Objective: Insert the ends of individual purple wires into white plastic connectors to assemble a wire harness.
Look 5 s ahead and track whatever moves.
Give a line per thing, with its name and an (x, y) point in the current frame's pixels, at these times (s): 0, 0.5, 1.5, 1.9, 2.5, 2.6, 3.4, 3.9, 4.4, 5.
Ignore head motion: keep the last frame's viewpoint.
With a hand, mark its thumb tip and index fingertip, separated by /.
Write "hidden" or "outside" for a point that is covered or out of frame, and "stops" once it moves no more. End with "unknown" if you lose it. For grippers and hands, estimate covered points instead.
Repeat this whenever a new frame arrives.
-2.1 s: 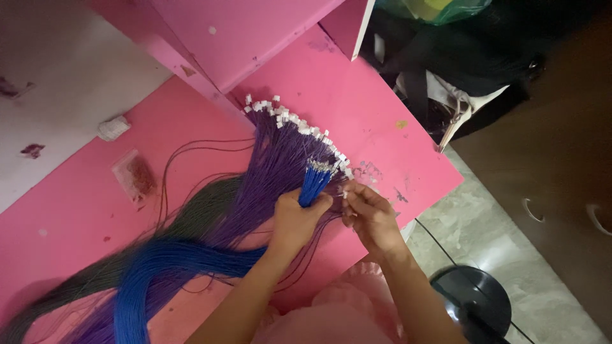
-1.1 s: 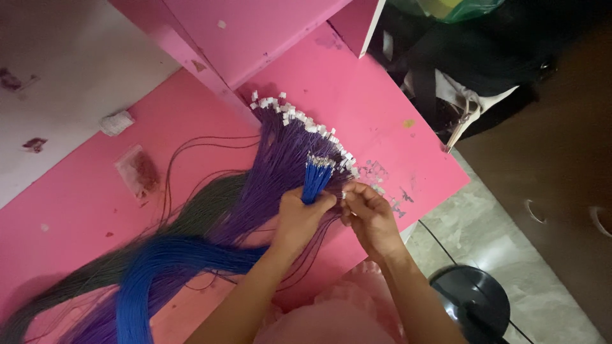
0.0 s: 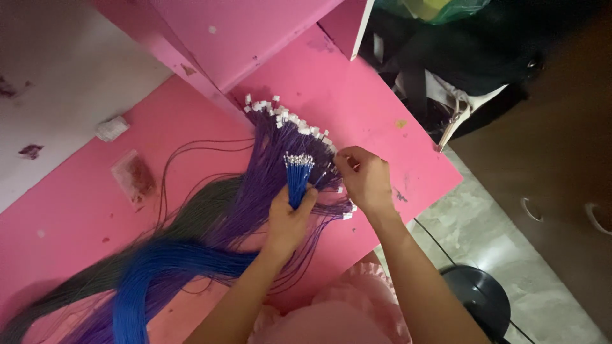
white connector on purple wire: (337, 155) (343, 189) (341, 196) (339, 196) (353, 200) (352, 200) hidden hidden hidden hidden
left hand: (313, 191)/(311, 192) (323, 196)/(323, 197) (327, 199)/(325, 199) (327, 201)/(325, 203) (307, 189)/(315, 193) (309, 185)/(317, 191) (331, 196)/(329, 195) (324, 198)/(321, 200) (324, 194)/(322, 195) (325, 195)/(321, 194)
right hand: (340, 157)/(342, 152) (349, 192)/(346, 186) (348, 196)/(341, 189) (346, 195)/(338, 191) (359, 202)/(352, 202) (357, 203)/(351, 203) (346, 191)/(343, 184) (353, 190)/(344, 184) stops

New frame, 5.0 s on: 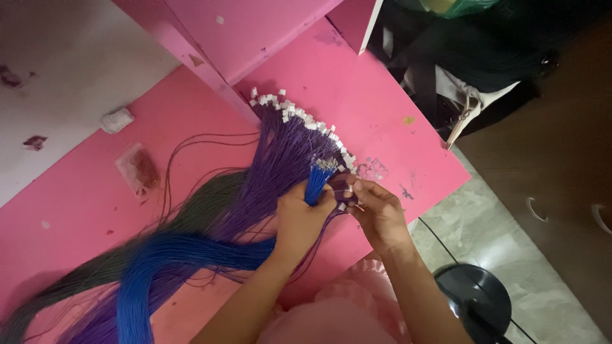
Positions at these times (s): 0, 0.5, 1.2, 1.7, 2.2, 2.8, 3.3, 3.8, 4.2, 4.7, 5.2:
white connector on purple wire: (349, 189) (348, 187) (352, 210) hidden hidden hidden hidden hidden hidden hidden hidden
white connector on purple wire: hidden hidden (341, 205) (341, 205) (341, 210) (346, 193) (356, 206) (350, 193) stops
left hand: (328, 192)/(324, 191) (333, 189)/(328, 188) (331, 187)/(327, 185) (326, 184)/(323, 180) (321, 185)/(324, 182) (321, 191)/(322, 190) (334, 209)/(332, 212) (336, 199)/(331, 197) (328, 191)/(328, 183) (337, 198)/(335, 198) (335, 201)/(331, 202)
right hand: (359, 184)/(348, 181) (359, 186)/(349, 181) (370, 188)/(365, 181) (349, 209)/(366, 201) (339, 214)/(342, 205) (358, 199)/(361, 180) (363, 200)/(359, 187) (354, 193)/(352, 184) (358, 189)/(349, 187) (357, 195)/(355, 184) (358, 194)/(356, 183)

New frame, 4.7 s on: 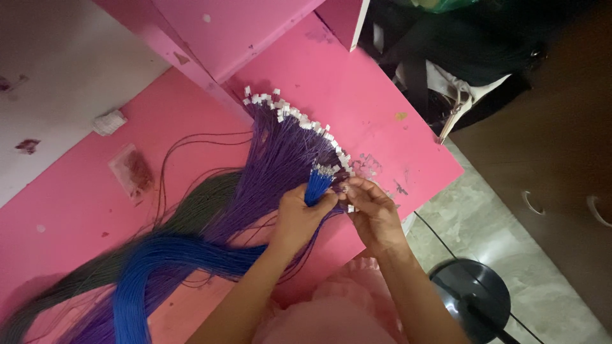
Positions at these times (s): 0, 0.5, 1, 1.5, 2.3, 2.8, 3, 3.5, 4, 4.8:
white connector on purple wire: hidden hidden hidden hidden hidden (348, 175) (348, 180) (344, 184) (344, 188) (349, 193)
left hand: (333, 196)/(331, 197) (332, 199)/(327, 200) (331, 197)/(326, 202) (334, 195)/(336, 194) (309, 178)/(313, 185) (323, 187)/(320, 191) (327, 191)/(324, 193) (329, 192)/(325, 196) (330, 195)/(325, 200) (330, 186)/(322, 193)

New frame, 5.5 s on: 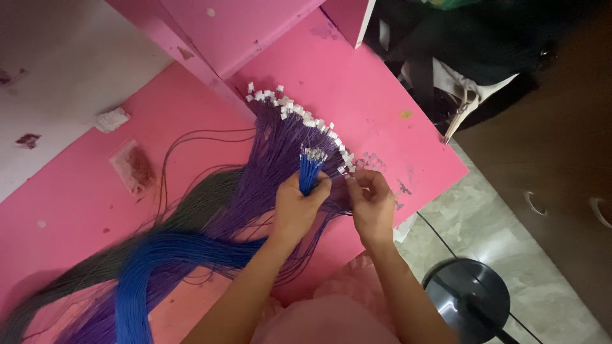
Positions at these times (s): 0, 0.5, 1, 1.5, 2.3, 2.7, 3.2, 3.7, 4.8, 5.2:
white connector on purple wire: (348, 175) (350, 181) (354, 192) (354, 194) (355, 195) (352, 203) hidden hidden hidden hidden
left hand: (327, 182)/(325, 186) (333, 186)/(330, 187) (338, 189)/(332, 186) (340, 197)/(333, 187) (343, 195)/(335, 192) (338, 189)/(329, 185) (320, 175)/(317, 174) (332, 185)/(331, 184) (334, 195)/(330, 195) (330, 195)/(322, 203)
right hand: (352, 180)/(356, 176) (353, 184)/(349, 176) (359, 181)/(351, 175) (362, 180)/(354, 178) (365, 180)/(360, 184) (359, 189)/(353, 187) (348, 176)/(355, 174) (348, 192)/(349, 178) stops

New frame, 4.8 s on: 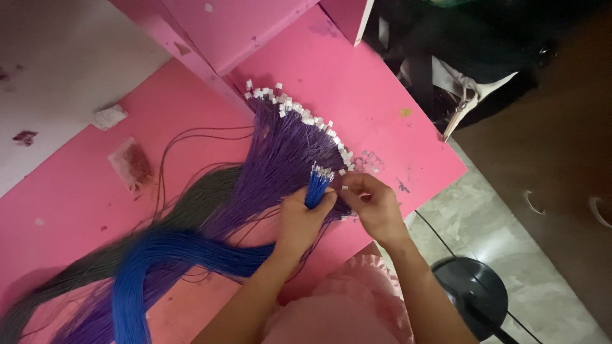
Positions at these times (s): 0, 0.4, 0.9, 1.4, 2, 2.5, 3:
white connector on purple wire: hidden (341, 168) (341, 168) (341, 168) (341, 168) (340, 166) (339, 184)
left hand: (332, 195)/(329, 195) (328, 195)/(321, 204) (330, 193)/(322, 202) (331, 194)/(328, 197) (337, 193)/(332, 198) (319, 181)/(313, 176) (330, 190)/(328, 191)
right hand: (348, 194)/(347, 178) (350, 190)/(346, 179) (351, 190)/(347, 180) (352, 190)/(347, 180) (348, 191)/(344, 183) (339, 168)/(338, 178) (350, 183)/(343, 174)

